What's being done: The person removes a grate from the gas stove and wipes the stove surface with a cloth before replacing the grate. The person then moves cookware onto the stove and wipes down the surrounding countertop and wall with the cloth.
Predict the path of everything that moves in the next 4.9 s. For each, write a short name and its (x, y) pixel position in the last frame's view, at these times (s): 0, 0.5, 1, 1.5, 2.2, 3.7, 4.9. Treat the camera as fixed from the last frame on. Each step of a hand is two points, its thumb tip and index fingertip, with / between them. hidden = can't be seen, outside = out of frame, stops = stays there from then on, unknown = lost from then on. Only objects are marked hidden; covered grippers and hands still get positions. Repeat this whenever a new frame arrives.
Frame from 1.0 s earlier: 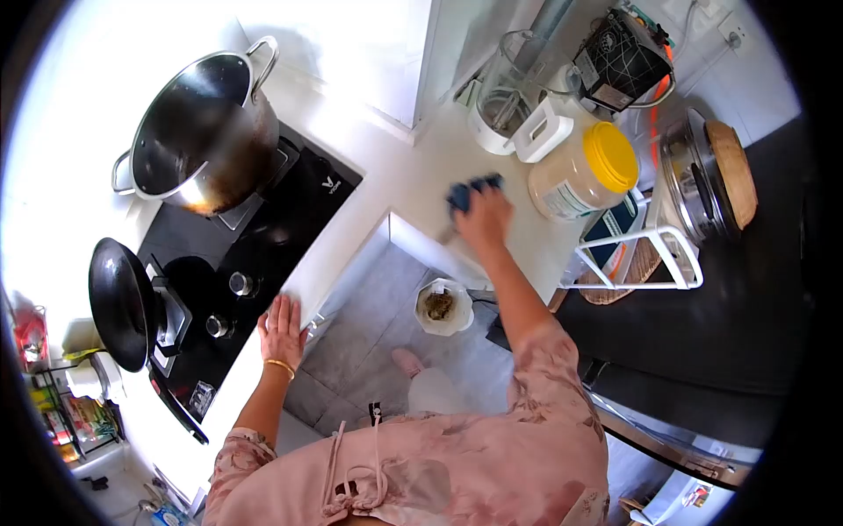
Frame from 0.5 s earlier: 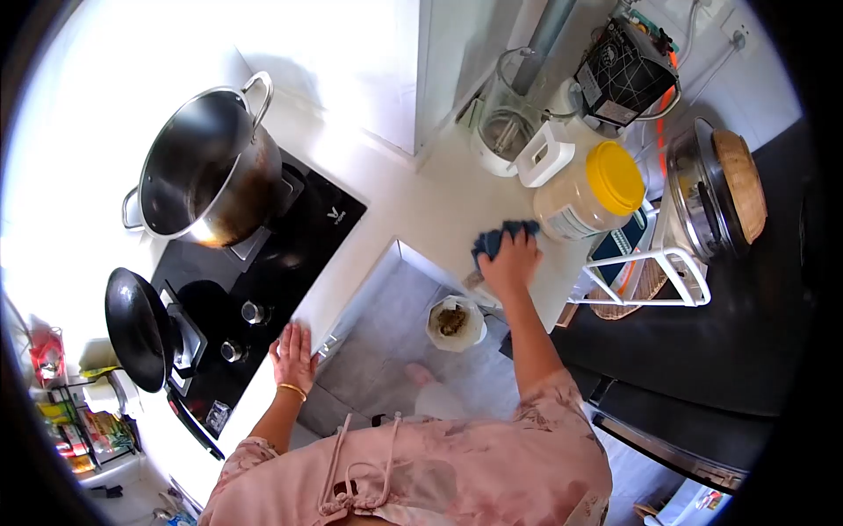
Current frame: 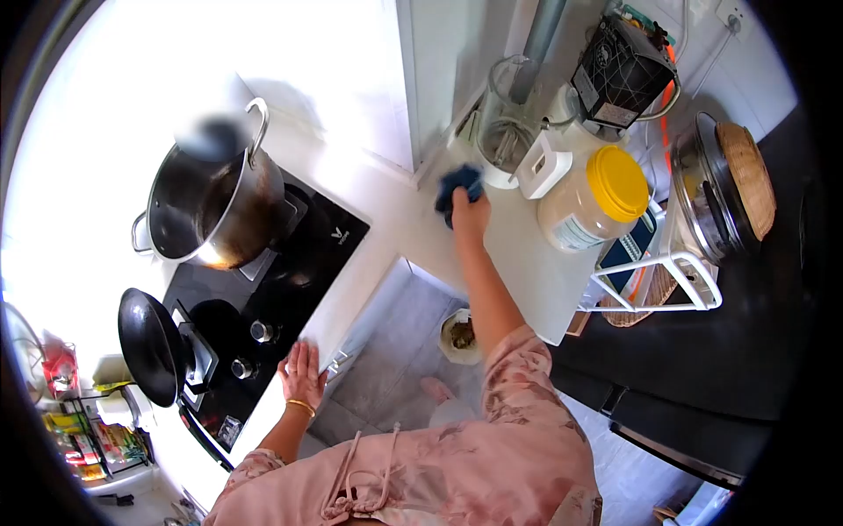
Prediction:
blue cleaning cloth: (458, 188) (430, 126) (435, 38) outside outside hidden (493, 267)
left hand: (325, 376)/(312, 347) (326, 376)/(314, 348) (325, 375)/(315, 351) (336, 364)/(326, 344) (413, 314)/(429, 265) outside outside
right hand: (454, 188)/(461, 182) (429, 127)/(431, 120) (420, 39)/(424, 35) outside (360, 6)/outside unknown

